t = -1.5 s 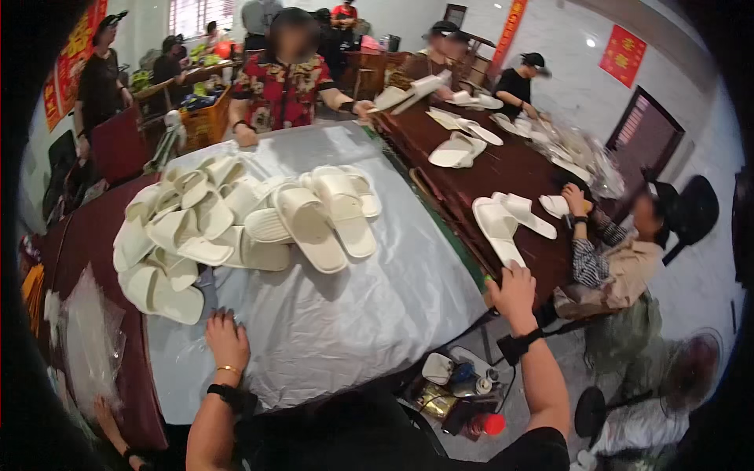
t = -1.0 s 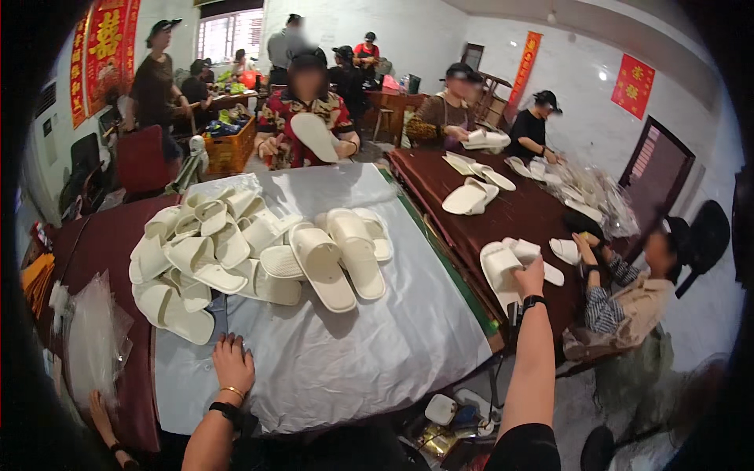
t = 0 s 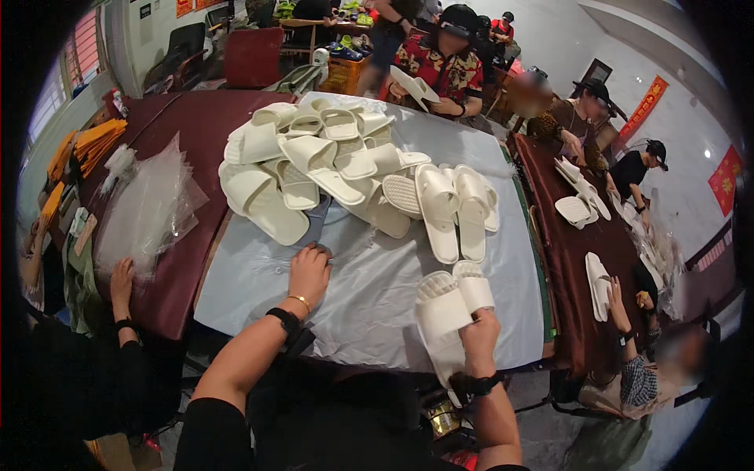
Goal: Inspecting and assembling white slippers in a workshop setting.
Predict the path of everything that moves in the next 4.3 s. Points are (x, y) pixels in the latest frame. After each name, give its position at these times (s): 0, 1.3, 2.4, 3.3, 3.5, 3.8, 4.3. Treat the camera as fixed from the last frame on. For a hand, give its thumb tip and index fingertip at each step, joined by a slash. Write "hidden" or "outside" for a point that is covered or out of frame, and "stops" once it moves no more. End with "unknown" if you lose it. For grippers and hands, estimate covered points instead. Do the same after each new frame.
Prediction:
white slipper: (443, 330) (403, 336) stops
white slipper: (476, 301) (444, 317) stops
thin clear plastic tie: hidden (400, 251) (419, 335) (400, 298) stops
left hand: (330, 266)/(328, 256) (316, 254)/(313, 254) (373, 316)/(377, 296) (380, 272)/(375, 268) (387, 265)/(377, 269) (389, 262)/(378, 263) (393, 262)/(390, 258)
right hand: (464, 314)/(469, 311) (466, 261)/(465, 262) (455, 365)/(455, 363) (420, 327)/(422, 332) (419, 325)/(420, 328) (420, 327)/(421, 329) (416, 331)/(418, 334)

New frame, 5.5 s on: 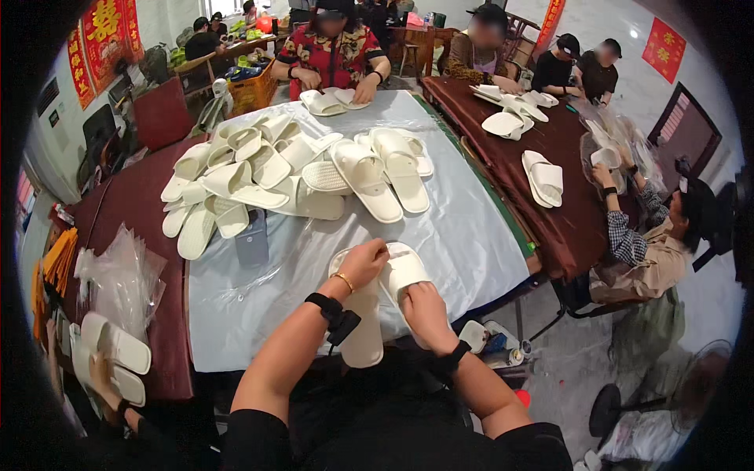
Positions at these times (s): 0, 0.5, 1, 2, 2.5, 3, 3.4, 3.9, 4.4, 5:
white slipper: (408, 283) (409, 282) (408, 283) (385, 285) stops
thin clear plastic tie: (394, 266) (395, 269) (394, 265) (371, 251) stops
left hand: (387, 255)/(383, 252) (395, 256)/(389, 254) (391, 252)/(389, 249) (369, 252)/(369, 250) (366, 247)/(367, 246) (371, 250)/(371, 246) stops
right hand: (406, 298)/(408, 294) (402, 308)/(403, 301) (402, 304)/(402, 301) (371, 256)/(372, 249) (377, 251)/(378, 251) stops

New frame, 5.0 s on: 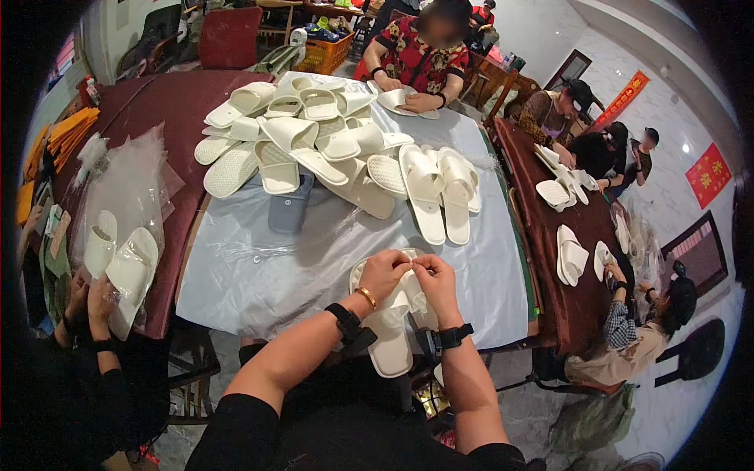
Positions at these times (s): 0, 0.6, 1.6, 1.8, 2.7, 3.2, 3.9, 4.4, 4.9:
white slipper: (388, 323) (388, 323) (388, 323) (388, 323) (388, 323) (388, 323) (383, 324) (359, 164) (325, 109)
white slipper: (421, 304) (421, 304) (421, 304) (421, 304) (421, 304) (421, 304) (418, 289) (391, 133) (354, 100)
left hand: (409, 264)/(405, 261) (410, 264)/(407, 261) (406, 267)/(403, 266) (407, 266)/(403, 264) (411, 273)/(406, 271) (367, 249)/(358, 229) (340, 253)/(330, 232) (338, 253)/(331, 231) (333, 252)/(327, 231)
right hand: (415, 265)/(415, 262) (419, 264)/(418, 261) (411, 269)/(413, 266) (414, 267)/(414, 264) (417, 270)/(416, 271) (442, 282)/(444, 279) (408, 311)/(414, 307) (394, 145)/(402, 135) (484, 226)/(487, 225)

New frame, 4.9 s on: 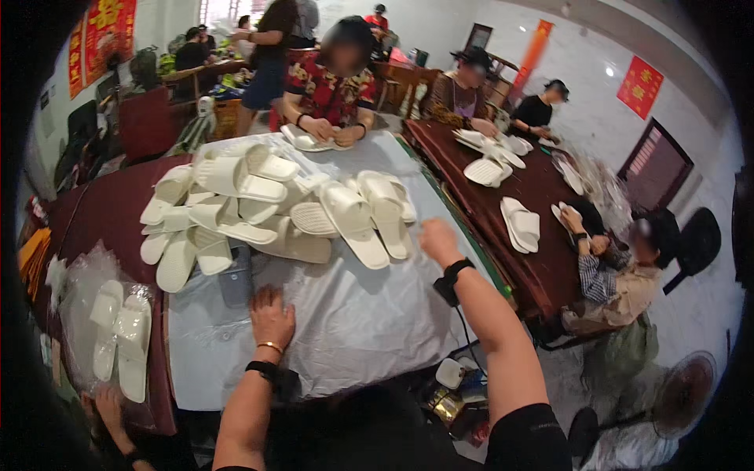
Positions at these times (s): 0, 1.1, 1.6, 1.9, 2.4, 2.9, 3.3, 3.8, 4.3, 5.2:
white slipper: (520, 220) (499, 237) (369, 311) (337, 345) (318, 353) (340, 340) stops
white slipper: (524, 238) (511, 257) (406, 327) (380, 354) (407, 341) (378, 342) stops
thin clear plastic tie: hidden hidden hidden hidden hidden hidden hidden (287, 292) (302, 300) (297, 297)
left hand: (293, 308)/(281, 291) (297, 307)/(284, 287) (322, 321)/(327, 309) (298, 332)/(303, 325) (279, 305)/(284, 304) (330, 344)/(313, 320) (289, 317)/(286, 304) (280, 308)/(277, 309) stops
right hand: (425, 234)/(428, 232) (521, 255)/(522, 253) (428, 322)/(422, 310) (403, 338)/(395, 329) (419, 294)/(415, 289) (395, 321)/(403, 304) (392, 312)/(394, 303) (385, 309)/(384, 298) (314, 295)/(313, 289) (319, 286)/(317, 287)

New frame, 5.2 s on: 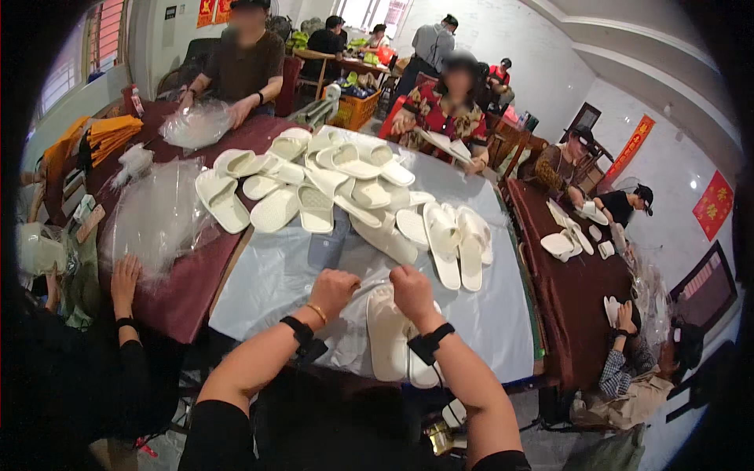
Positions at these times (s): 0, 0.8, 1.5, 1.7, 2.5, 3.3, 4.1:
thin clear plastic tie: (375, 281) (411, 275) (420, 268) (432, 267) hidden (416, 273) (414, 270)
left hand: (359, 286)/(356, 286) (351, 278)/(350, 279) (345, 273)/(343, 274) (341, 273)/(339, 274) (342, 279)/(338, 281) (397, 279)/(401, 281) (367, 265)/(366, 267)
right hand: (397, 280)/(396, 279) (476, 272)/(475, 274) (497, 266)/(496, 266) (506, 262)/(506, 262) (562, 255)/(561, 254) (441, 263)/(439, 264) (467, 272)/(464, 271)

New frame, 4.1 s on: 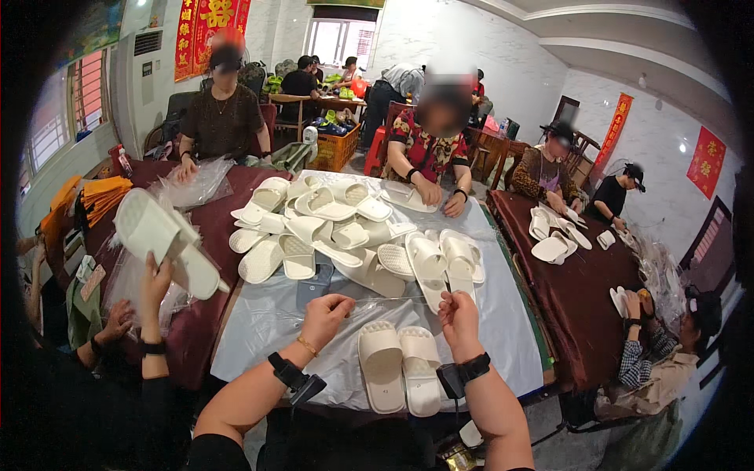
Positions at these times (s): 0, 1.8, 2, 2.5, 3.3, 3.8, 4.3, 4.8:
thin clear plastic tie: (398, 300) (384, 374) (377, 355) (377, 345) (384, 345) (395, 356) (413, 354) (411, 348)
left hand: (350, 302)/(351, 303) (367, 343)/(366, 337) (366, 328)/(361, 326) (384, 326)/(371, 328) (394, 328)/(388, 326) (389, 315)/(387, 317) (412, 328)/(409, 327) (410, 332)/(408, 333)
right hand: (454, 294)/(451, 293) (402, 410)/(401, 417) (388, 385)/(388, 390) (377, 361)/(372, 364) (380, 358)/(376, 359) (403, 382)/(401, 386) (417, 387)/(418, 383) (411, 381)/(414, 372)

